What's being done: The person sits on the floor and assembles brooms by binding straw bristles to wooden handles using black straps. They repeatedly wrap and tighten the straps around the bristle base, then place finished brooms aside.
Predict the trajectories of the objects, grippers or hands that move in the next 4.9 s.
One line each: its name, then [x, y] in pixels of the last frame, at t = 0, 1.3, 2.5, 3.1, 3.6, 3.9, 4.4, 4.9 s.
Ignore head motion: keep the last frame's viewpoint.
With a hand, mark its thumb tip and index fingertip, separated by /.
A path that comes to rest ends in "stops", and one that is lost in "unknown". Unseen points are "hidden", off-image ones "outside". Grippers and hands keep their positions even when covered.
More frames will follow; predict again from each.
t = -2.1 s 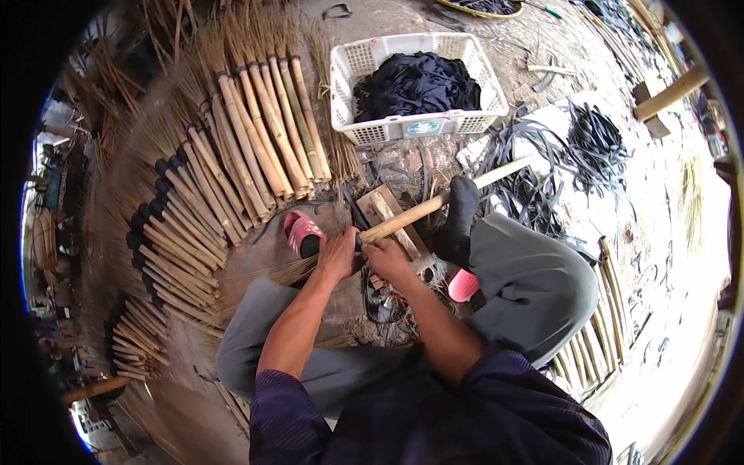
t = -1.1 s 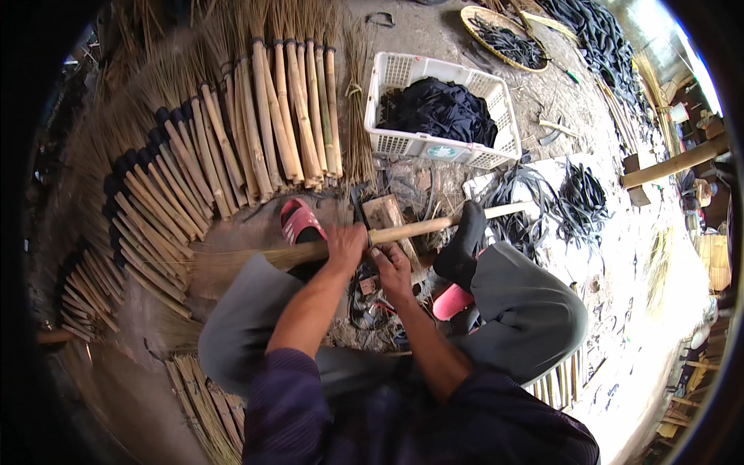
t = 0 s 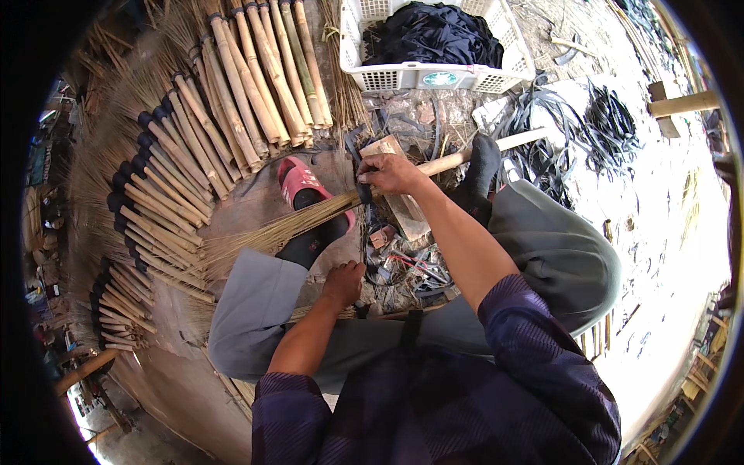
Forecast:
red wire loop tool: [402, 259] [371, 238] [382, 215] [372, 216] hidden hidden hidden hidden
left hand: [357, 281]/[358, 273] [379, 242]/[372, 237] [362, 234]/[365, 226] [363, 205]/[365, 209] [357, 208]/[348, 201] [365, 212]/[351, 205] [363, 214]/[356, 209] [366, 199]/[354, 178]
right hand: [362, 179]/[362, 173] [384, 190]/[387, 194] [379, 216]/[380, 210] [378, 219]/[379, 215] [374, 201]/[374, 202] [377, 204]/[375, 205] [360, 175]/[361, 169] [369, 177]/[369, 170]

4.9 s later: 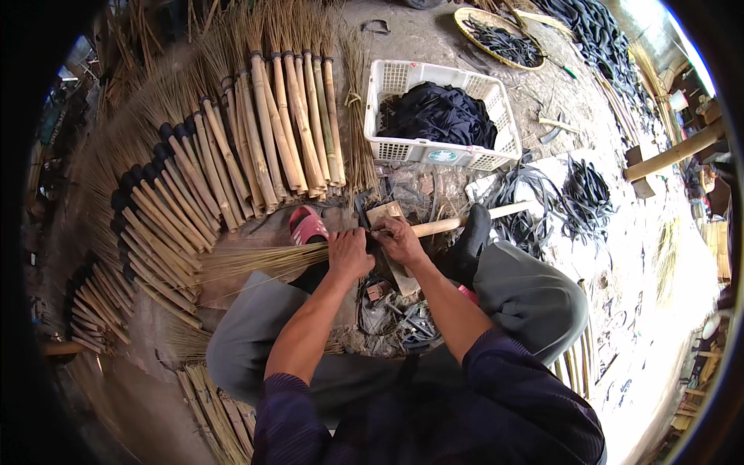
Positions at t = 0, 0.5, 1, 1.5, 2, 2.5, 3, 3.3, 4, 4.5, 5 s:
straw broom with bamboo handle: [391, 236] [392, 239] [392, 240] [387, 241] [383, 234] [394, 235] [390, 240] [391, 241] [389, 243] [387, 242] [333, 204]
black rubber strap: [371, 239] [373, 246] [372, 248] [372, 243] [367, 233] [370, 230] [369, 244] [368, 246] [369, 249] [368, 248] [308, 202]
red wire loop tool: hidden [384, 241] [381, 249] [376, 242] [368, 242] [369, 228] [372, 257] [374, 259] [352, 278] [409, 316] [409, 316]
left hand: [368, 254]/[360, 234] [374, 259]/[366, 239] [370, 263]/[367, 239] [369, 236]/[357, 239] [354, 218]/[356, 230] [359, 247]/[358, 237] [370, 254]/[357, 236] [369, 254]/[357, 236] [356, 265]/[346, 260] [355, 253]/[352, 252] [298, 223]/[294, 198]
right hand: [375, 234]/[375, 228] [397, 241]/[396, 228] [380, 251]/[383, 240] [382, 254]/[383, 245] [379, 246]/[383, 236] [366, 255]/[367, 234] [334, 289]/[345, 287] [332, 291]/[340, 288] [356, 296]/[357, 283] [376, 259]/[375, 250] [434, 226]/[443, 188]

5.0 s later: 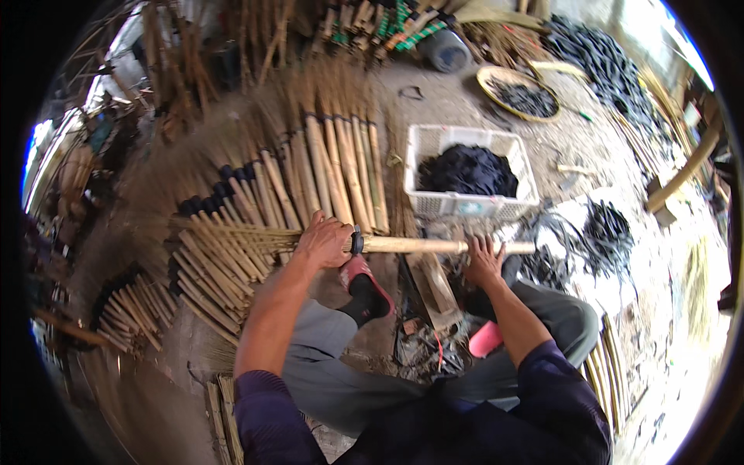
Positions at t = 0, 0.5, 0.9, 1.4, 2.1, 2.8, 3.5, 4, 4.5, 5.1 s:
straw broom with bamboo handle: [378, 244] [291, 181] [303, 230] [299, 234] [332, 120] [331, 148] stops
black rubber strap: [357, 242] [276, 165] [292, 209] [302, 145] [320, 71] [319, 109] stops
large tied straw bundle: [215, 355] [215, 355] [215, 355] [215, 355] [215, 355] [215, 355] [275, 370] [278, 362] [250, 236] [307, 238]
left hand: [348, 257]/[346, 237] [246, 214]/[246, 214] [269, 187]/[278, 203] [274, 199]/[274, 207] [377, 278]/[381, 280] [369, 269]/[364, 261] [328, 377]/[329, 394] [317, 369]/[310, 369] [300, 257]/[303, 254] [358, 278]/[357, 276]
right hand: [463, 268]/[471, 235] [384, 278]/[390, 280] [382, 319]/[385, 319] [386, 304]/[397, 300] [348, 188]/[362, 184] [364, 237]/[363, 227] [431, 271]/[433, 257] [389, 282]/[386, 268] [324, 286]/[327, 283] [368, 288]/[373, 291]

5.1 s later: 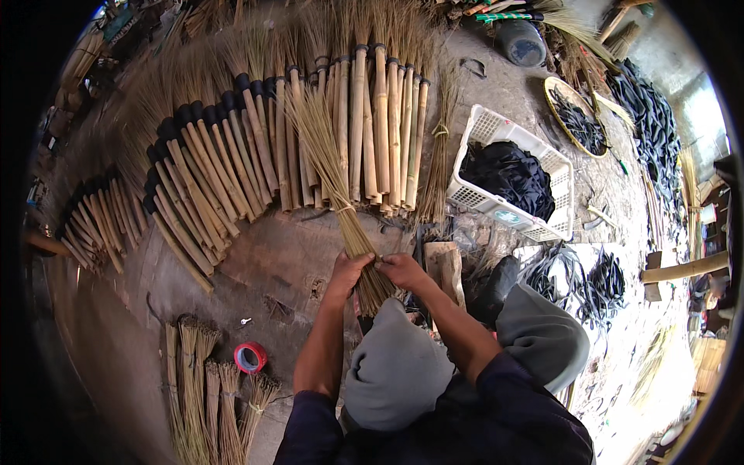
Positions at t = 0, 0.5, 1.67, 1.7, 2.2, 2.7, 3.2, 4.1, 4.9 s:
large tied straw bundle: [343, 207] [345, 204] [333, 208] [331, 207] [280, 213] [260, 339] [370, 355] stops
thin bunch of straw bristles: hidden hidden [355, 228] [354, 228] [317, 214] [480, 125] [160, 235] [309, 226] hidden
left hand: [371, 254]/[369, 250] [369, 253]/[365, 244] [360, 255]/[356, 244] [358, 255]/[354, 245] [329, 259]/[324, 251] [307, 343]/[286, 343] [240, 239]/[255, 256] [375, 271]/[369, 268] [419, 223]/[401, 214]
right hand: [377, 267]/[380, 270] [374, 262]/[378, 263] [368, 267]/[374, 266] [367, 269]/[373, 266] [371, 257]/[378, 249] [467, 209]/[468, 228] [348, 277]/[349, 247] [393, 261]/[393, 255] [555, 374]/[568, 362]

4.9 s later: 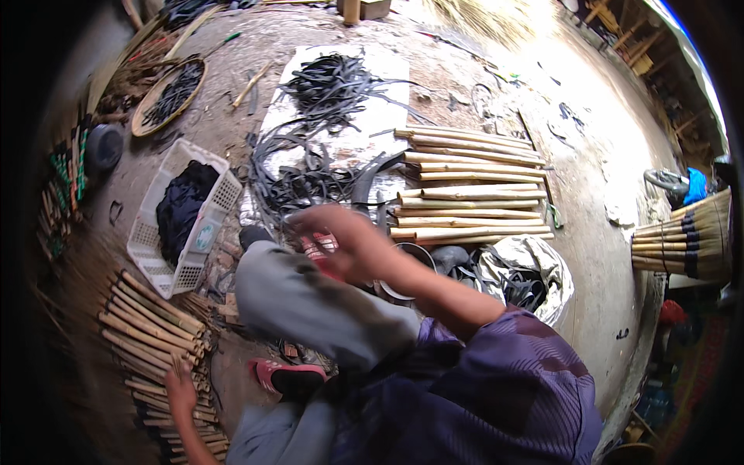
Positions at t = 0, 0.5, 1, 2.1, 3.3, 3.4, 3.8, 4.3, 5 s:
thin bunch of straw bristles: hidden hidden hidden [243, 416] [247, 399] [247, 400] [248, 400] [253, 406] hidden
bamboo handle: [467, 193] [469, 192] [389, 166] [240, 274] [242, 271] [241, 274] [246, 271] [249, 268] [261, 227]
left hand: [184, 363]/[185, 367] [190, 407]/[176, 401] [190, 387]/[180, 379] [255, 354]/[232, 351] [254, 348]/[227, 343] [251, 347]/[228, 343] [251, 347]/[249, 345] [262, 352]/[268, 356] [260, 350]/[254, 354]
right hand: [319, 250]/[305, 230] [439, 205]/[438, 190] [287, 198]/[264, 177] [276, 333]/[276, 334] [250, 320]/[257, 335] [247, 325]/[255, 339] [251, 322]/[264, 329] [258, 337]/[248, 334] [250, 338]/[251, 336]

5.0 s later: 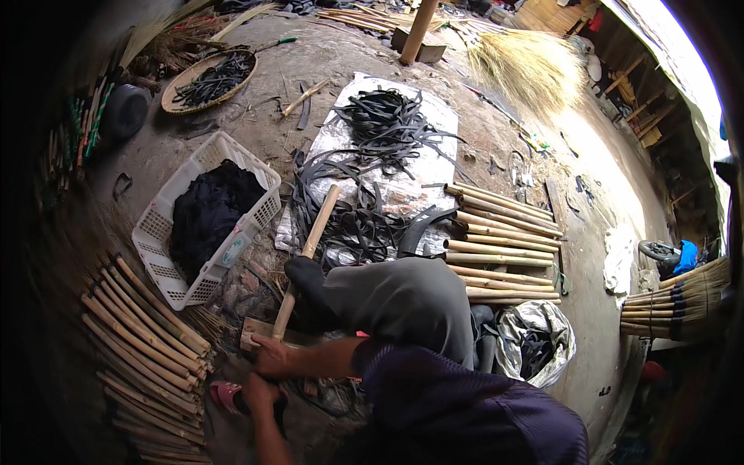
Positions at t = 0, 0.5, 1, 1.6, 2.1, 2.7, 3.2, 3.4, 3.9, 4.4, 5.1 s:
bamboo handle: [305, 258] [305, 260] [296, 288] [295, 289] [296, 287] [293, 291] [291, 296] [285, 299] [288, 281] stops
long black rubber strap: hidden hidden hidden hidden hidden hidden hidden hidden [379, 205] [363, 204] [402, 175]
right hand: [265, 369]/[265, 367] [270, 366]/[269, 363] [276, 369]/[276, 366] [277, 367]/[281, 363] [286, 365]/[283, 361] [287, 366]/[274, 360] [214, 240]/[197, 221] [340, 139]/[338, 133] [383, 203]/[390, 204] [367, 209]/[374, 207] [435, 127]/[433, 126]

